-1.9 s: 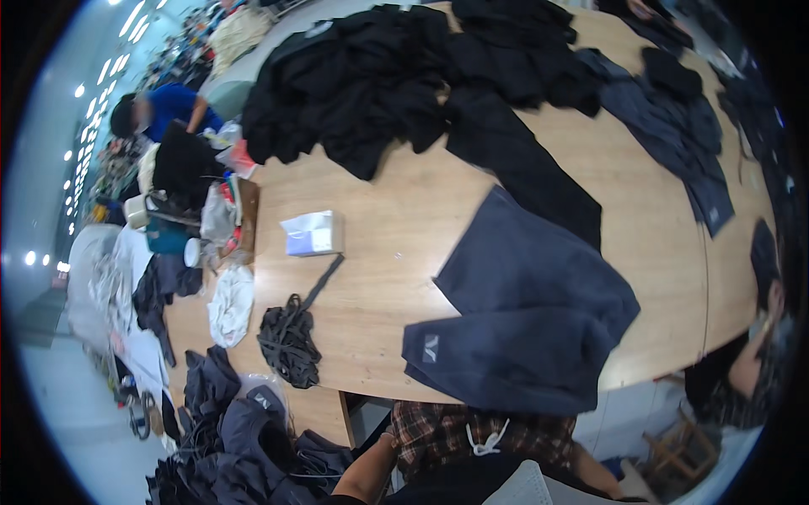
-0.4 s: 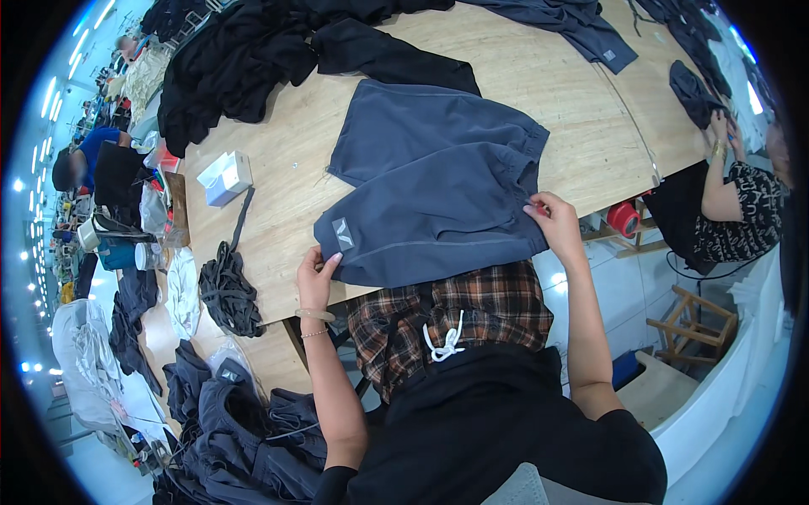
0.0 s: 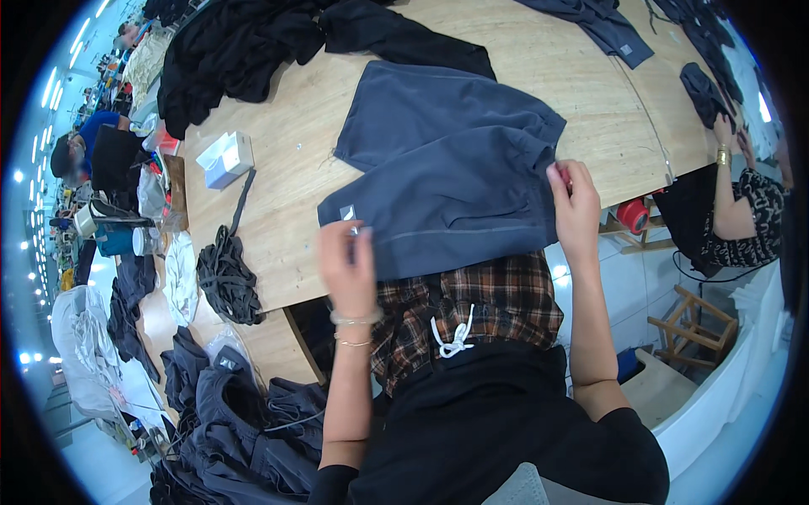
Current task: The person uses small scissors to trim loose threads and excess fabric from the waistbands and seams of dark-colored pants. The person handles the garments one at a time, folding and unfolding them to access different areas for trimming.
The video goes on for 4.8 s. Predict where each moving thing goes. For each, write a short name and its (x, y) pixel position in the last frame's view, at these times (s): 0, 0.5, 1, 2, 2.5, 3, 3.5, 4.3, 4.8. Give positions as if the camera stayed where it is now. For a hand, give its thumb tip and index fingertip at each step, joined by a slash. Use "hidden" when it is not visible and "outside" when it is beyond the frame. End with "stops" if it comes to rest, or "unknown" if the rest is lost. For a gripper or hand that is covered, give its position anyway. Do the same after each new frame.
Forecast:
small red-handled thread snips: (565, 181) (491, 182) (460, 240) (461, 237) (458, 233) (488, 199) (486, 207) (475, 207) (469, 192)
left hand: (373, 233)/(365, 226) (456, 244)/(438, 204) (446, 250)/(436, 209) unknown
right hand: (546, 171)/(548, 168) (482, 192)/(477, 195) (460, 246)/(467, 247) (458, 241)/(465, 244) (457, 239)/(463, 240) (488, 202)/(487, 207) (473, 215)/(476, 213) (453, 219)/(452, 221) (466, 196)/(469, 202)

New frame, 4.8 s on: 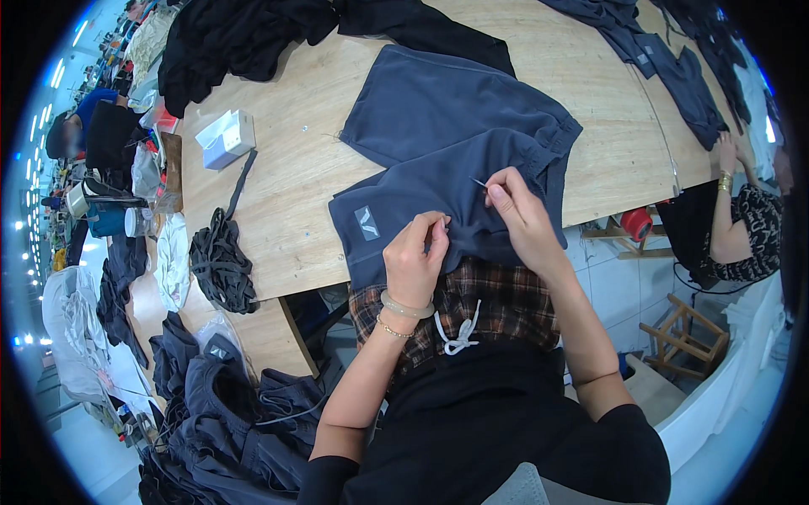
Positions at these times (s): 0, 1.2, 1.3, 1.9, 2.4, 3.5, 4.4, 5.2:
blue-gray shorts: (458, 154) (414, 74) (409, 50) (292, 51) (424, 162) (410, 167) (423, 164) (416, 164)
small red-handled thread snips: (487, 187) (666, 55) (685, 44) (604, 82) (544, 116) (491, 179) (556, 148) (541, 188)
left hand: (439, 222)/(438, 216) (171, 160)/(183, 152) (153, 154)/(164, 141) unknown
right hand: (484, 191)/(485, 197) (634, 39)/(629, 41) (647, 24)/(642, 25) unknown

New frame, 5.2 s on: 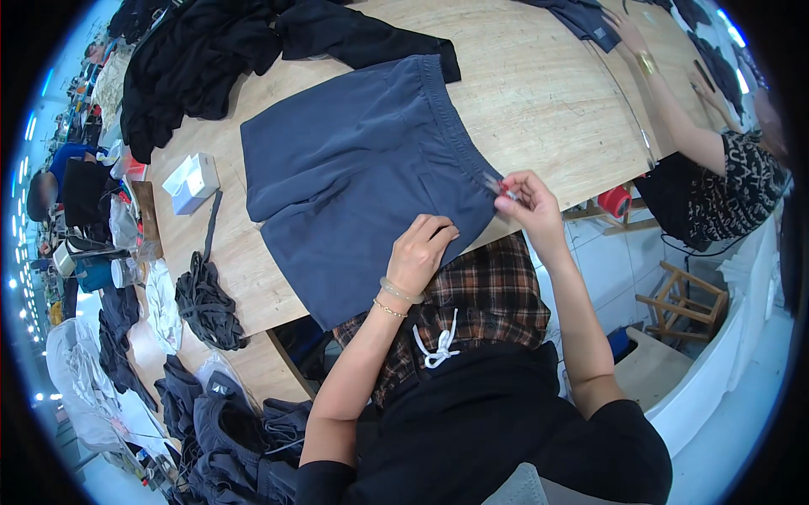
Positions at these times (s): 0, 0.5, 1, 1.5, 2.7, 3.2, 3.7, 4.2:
blue-gray shorts: (373, 183) (372, 182) (374, 182) (366, 182) (395, 215) (383, 216) stops
small red-handled thread snips: (502, 188) (478, 230) (478, 230) hidden (482, 118) (483, 142) (486, 146) (488, 158)
left hand: (450, 238)/(453, 231) (445, 225)/(443, 226) (446, 225)/(445, 225) (324, 269)/(332, 266) (268, 229)/(261, 227) (448, 178)/(449, 169) (445, 182)/(444, 178) (446, 189)/(446, 175)
right hand: (494, 201)/(501, 185) (477, 237)/(487, 227) (475, 238)/(486, 227) (532, 200)/(538, 209) (461, 123)/(473, 130) (467, 158)/(474, 158) (468, 157)/(462, 151) (475, 177)/(475, 163)

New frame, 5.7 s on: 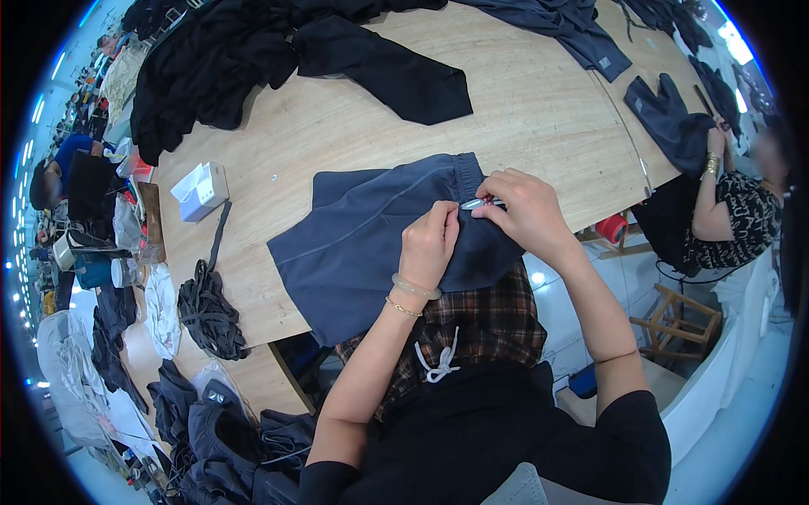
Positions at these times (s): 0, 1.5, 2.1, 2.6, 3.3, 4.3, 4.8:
blue-gray shorts: (386, 237) (401, 244) (402, 243) (396, 243) (388, 260) (399, 223) (390, 230)
small red-handled thread snips: (478, 203) (384, 204) (384, 204) (393, 194) (336, 217) (418, 268) (433, 268)
left hand: (455, 212)/(453, 208) (369, 208)/(370, 211) (372, 209)/(370, 210) (346, 217)/(352, 220) (296, 234)/(297, 226) (411, 288)/(385, 254) (373, 282)/(365, 263)
right hand: (478, 211)/(490, 199) (386, 208)/(394, 195) (388, 207)/(394, 193) (395, 198)/(404, 180) (315, 240)/(319, 215) (399, 281)/(402, 263) (407, 279)/(416, 265)

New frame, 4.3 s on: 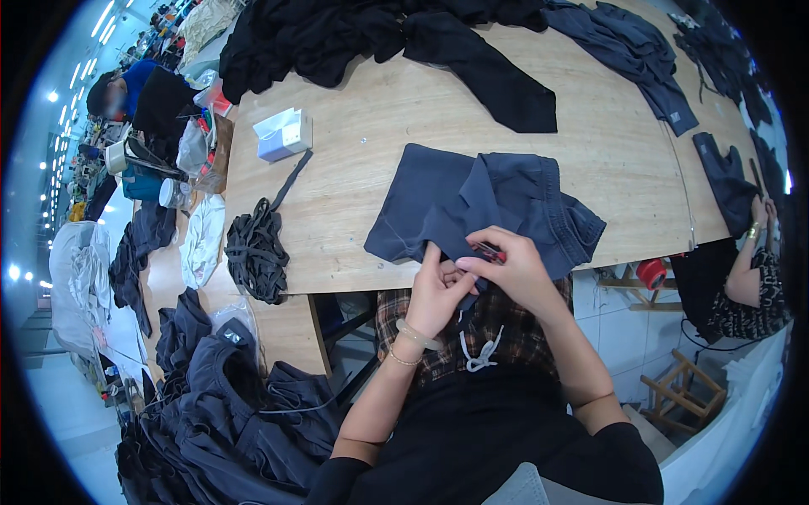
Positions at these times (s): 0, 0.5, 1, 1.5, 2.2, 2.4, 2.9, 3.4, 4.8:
blue-gray shorts: (480, 208) (474, 210) (468, 210) (459, 204) (466, 203) (464, 200) (461, 192) (464, 226) (449, 201)
small red-handled thread snips: (488, 252) (503, 255) (522, 218) (500, 230) (483, 227) (489, 232) (474, 219) (456, 195) (442, 236)
left hand: (475, 271)/(457, 234) (446, 253)/(442, 234) (457, 257)/(438, 243) (448, 251)/(420, 234) (446, 248)/(422, 216) (447, 248)/(423, 218) (443, 247)/(427, 224) (415, 237)/(417, 239) (411, 233)/(414, 239)
right hand: (468, 259)/(474, 245) (477, 258)/(488, 249) (485, 213)/(487, 216) (458, 238)/(462, 230) (476, 241)/(477, 209) (468, 252)/(468, 209) (445, 226)/(453, 216) (447, 215)/(462, 200) (444, 246)/(453, 226)

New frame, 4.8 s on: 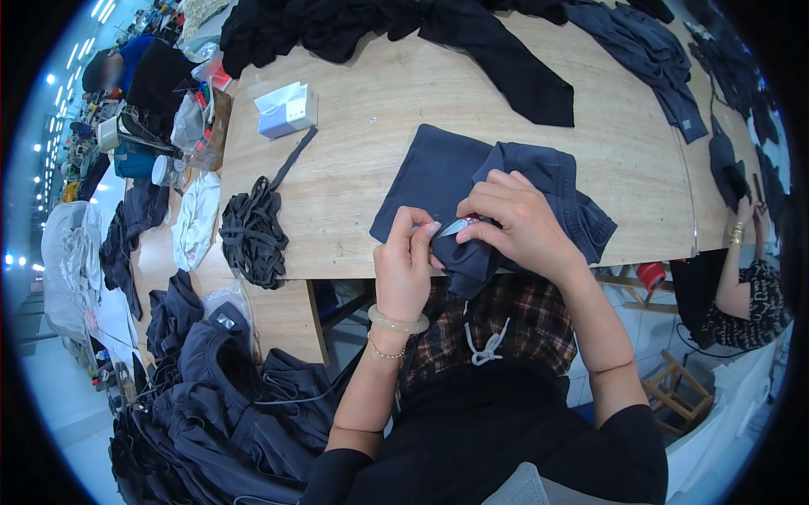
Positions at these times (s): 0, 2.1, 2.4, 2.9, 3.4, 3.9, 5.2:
blue-gray shorts: (470, 189) (497, 179) (504, 174) (484, 211) (474, 200) (479, 209) (498, 206)
small red-handled thread snips: (461, 226) (497, 204) (466, 188) (481, 194) (488, 213) (496, 183) (570, 156)
left hand: (427, 221)/(429, 227) (419, 208)/(446, 200) (460, 227)/(451, 211) (445, 216)/(448, 217) (453, 217)/(453, 218) (431, 211)/(437, 212) (483, 274)/(486, 237)
right hand: (463, 237)/(473, 217) (461, 215)/(467, 208) (442, 202)/(451, 204) (484, 189)/(497, 193) (476, 224)/(501, 210) (476, 222)/(481, 208) (547, 159)/(552, 170)

